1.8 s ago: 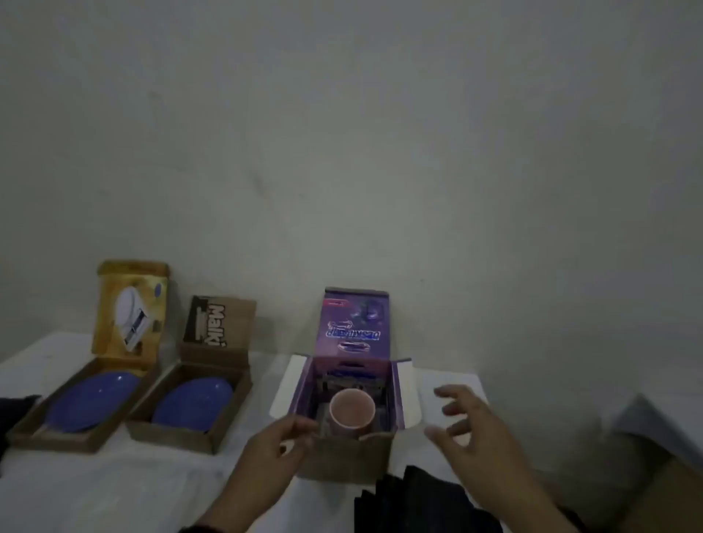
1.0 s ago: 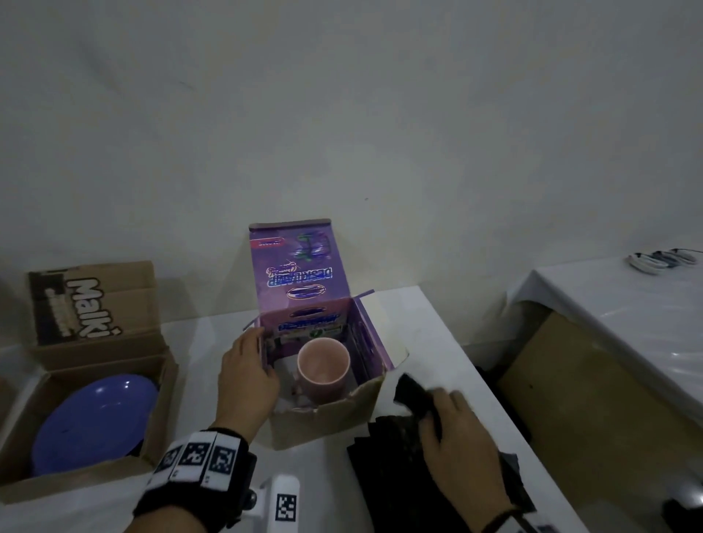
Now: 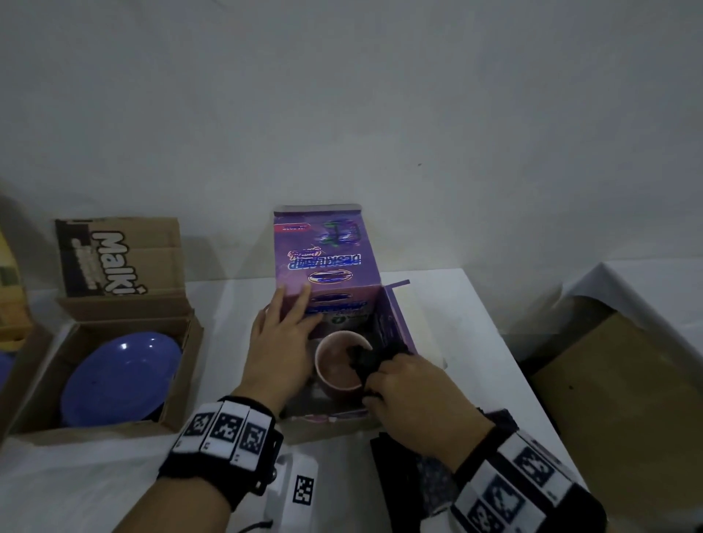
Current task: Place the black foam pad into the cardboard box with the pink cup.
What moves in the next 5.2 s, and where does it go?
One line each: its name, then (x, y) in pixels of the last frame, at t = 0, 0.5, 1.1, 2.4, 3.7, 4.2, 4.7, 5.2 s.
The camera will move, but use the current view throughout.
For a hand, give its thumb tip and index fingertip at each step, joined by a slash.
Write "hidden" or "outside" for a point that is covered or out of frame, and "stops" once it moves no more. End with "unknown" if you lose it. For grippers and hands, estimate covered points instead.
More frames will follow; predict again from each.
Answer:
black foam pad: (379, 360) (380, 370) (380, 380) stops
black foam pad: hidden hidden (440, 464) (415, 368) (313, 407) (331, 405) stops
black foam pad: hidden hidden hidden hidden hidden (454, 495) (475, 494) (462, 381)
left hand: (309, 337)/(327, 306) (321, 339)/(336, 322) (321, 340)/(334, 327) (309, 346)/(314, 321) (283, 331)/(294, 295) (290, 333)/(286, 286) (288, 332)/(281, 290) (295, 322)/(282, 288)
right hand: (363, 391)/(374, 397) (357, 383)/(368, 375) (400, 346)/(402, 331) (405, 379)/(426, 328) (328, 398)/(334, 396) (414, 346)/(415, 337) (436, 480)/(440, 452) (515, 365)/(488, 331)

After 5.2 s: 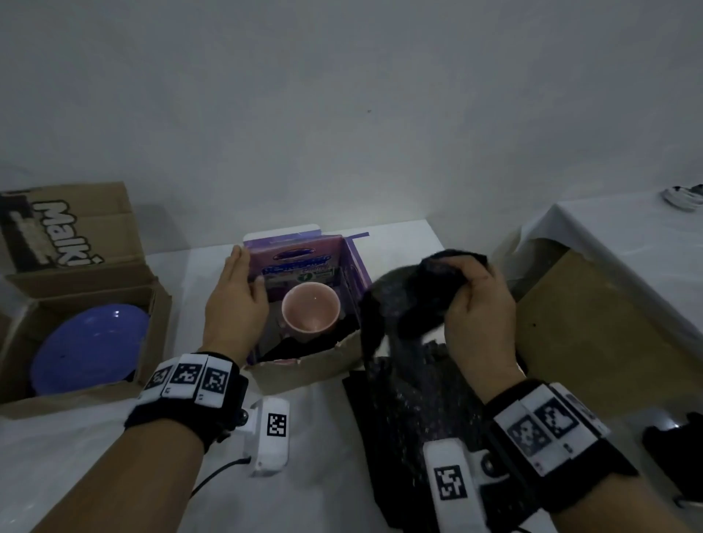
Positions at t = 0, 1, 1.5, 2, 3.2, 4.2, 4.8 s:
black foam pad: (412, 302) (287, 262) (257, 286) hidden (270, 305) stops
black foam pad: hidden hidden hidden (421, 402) (361, 311) (313, 283) (323, 283)
left hand: (258, 275)/(242, 244) (281, 287)/(280, 283) (310, 282)/(292, 279) (286, 281)/(291, 264) (256, 299)/(247, 251) (244, 281)/(244, 257) (243, 280)/(243, 257)
right hand: (461, 286)/(436, 258) (366, 307)/(350, 277) (364, 306)/(354, 294) (360, 294)/(368, 286) (349, 329)/(363, 314) (313, 295)/(317, 299) (294, 280)/(311, 283)

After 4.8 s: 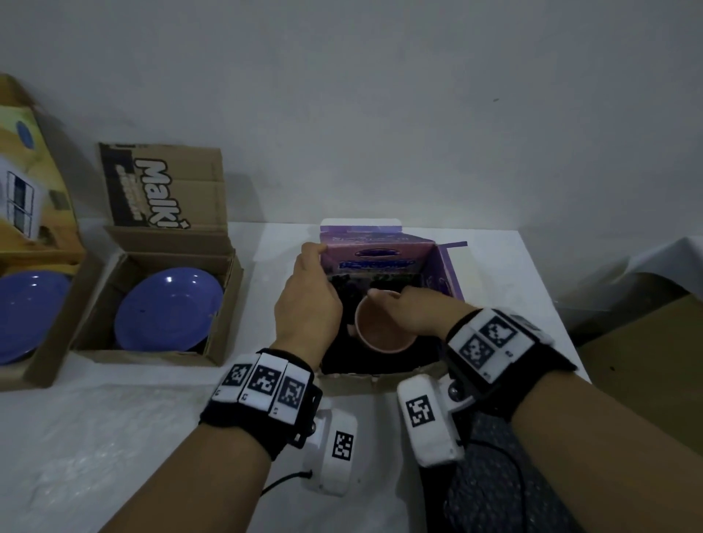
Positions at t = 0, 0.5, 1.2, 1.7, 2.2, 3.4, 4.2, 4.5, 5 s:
black foam pad: hidden (507, 458) (546, 397) (420, 351) (417, 287) (344, 340) (347, 352) (346, 350) (345, 337)
left hand: (324, 273)/(327, 248) (326, 283)/(319, 240) (331, 296)/(341, 251) (318, 275)/(324, 248) stops
right hand: (376, 283)/(388, 286) (456, 318)/(472, 326) (576, 348)/(547, 324) (356, 388)/(360, 329) (452, 258)/(445, 225) (355, 336)/(352, 352) (386, 382)/(380, 367) (353, 372)/(352, 345) (326, 368)/(324, 366)

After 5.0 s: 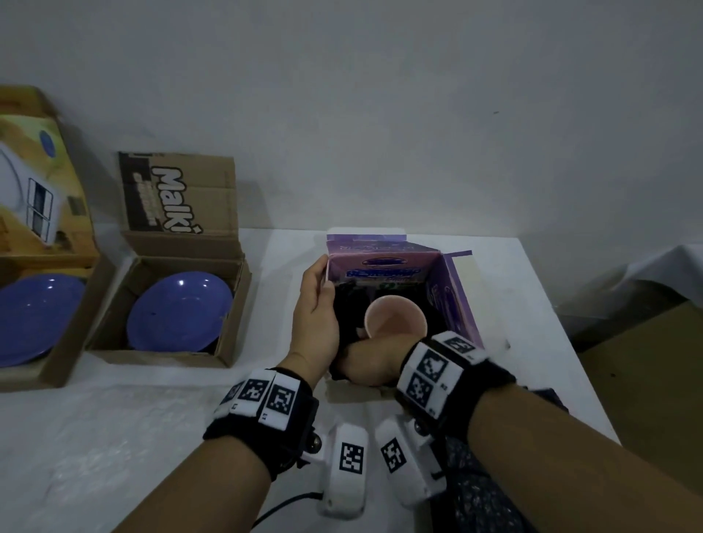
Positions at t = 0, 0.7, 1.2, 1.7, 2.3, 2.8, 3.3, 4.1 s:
black foam pad: (351, 339) (357, 355) stops
black foam pad: hidden hidden (503, 475) (525, 456) (469, 317) (383, 260) (359, 294) (374, 291)
right hand: (334, 368)/(331, 367) (387, 343)/(389, 276) (488, 341)/(500, 334) (497, 399)/(514, 399) (449, 342)/(463, 294) (391, 284)/(389, 257) (365, 299)/(371, 311) (378, 287)/(379, 288)

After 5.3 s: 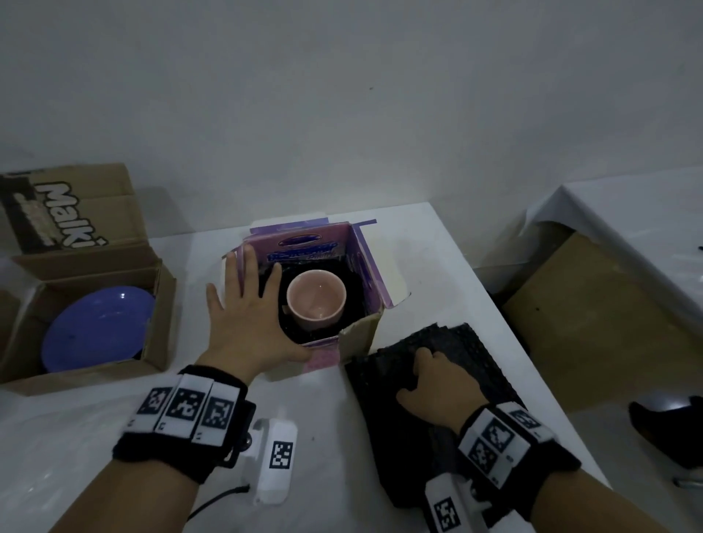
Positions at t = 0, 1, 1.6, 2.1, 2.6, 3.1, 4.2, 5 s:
black foam pad: (434, 390) (329, 220) (302, 278) (300, 291) (307, 285) (307, 288) (315, 295) (316, 292)
left hand: (321, 353)/(280, 261) (215, 251)/(246, 234) (250, 277)/(229, 225) (278, 277)/(272, 251) (358, 311)/(329, 260) (358, 310)/(348, 268) (341, 273)/(284, 265) (324, 340)/(347, 272)
right hand: (390, 390)/(417, 365) (310, 276)/(297, 247) (305, 322)/(279, 259) (301, 289)/(298, 245) (384, 268)/(384, 270) (382, 270)/(381, 269) (364, 269)/(352, 253) (365, 271)/(354, 252)

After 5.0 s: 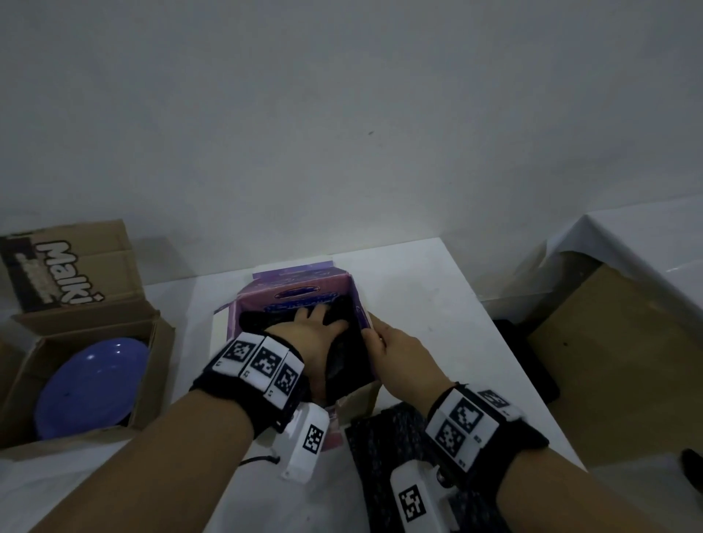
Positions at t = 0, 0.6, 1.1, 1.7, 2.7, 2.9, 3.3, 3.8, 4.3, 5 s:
black foam pad: (417, 473) (417, 473) (417, 473) (417, 473) (417, 473) (422, 500) (333, 267) (244, 353) (271, 352) (267, 358)
left hand: (320, 404)/(348, 322) (361, 349)/(342, 306) (327, 387)/(298, 316) (332, 376)/(344, 309) (260, 334)/(270, 303) (247, 331)/(252, 296) (232, 315)/(235, 290) (238, 321)/(232, 290) (247, 333)/(231, 289) (244, 347)/(234, 291)
right hand: (365, 327)/(354, 304) (365, 326)/(352, 306) (365, 327)/(351, 307) (364, 327)/(351, 308) (362, 470)/(389, 438) (387, 447)/(387, 455) (359, 317)/(339, 280) (261, 349)/(258, 308) (273, 383)/(275, 325) (347, 373)/(285, 318)

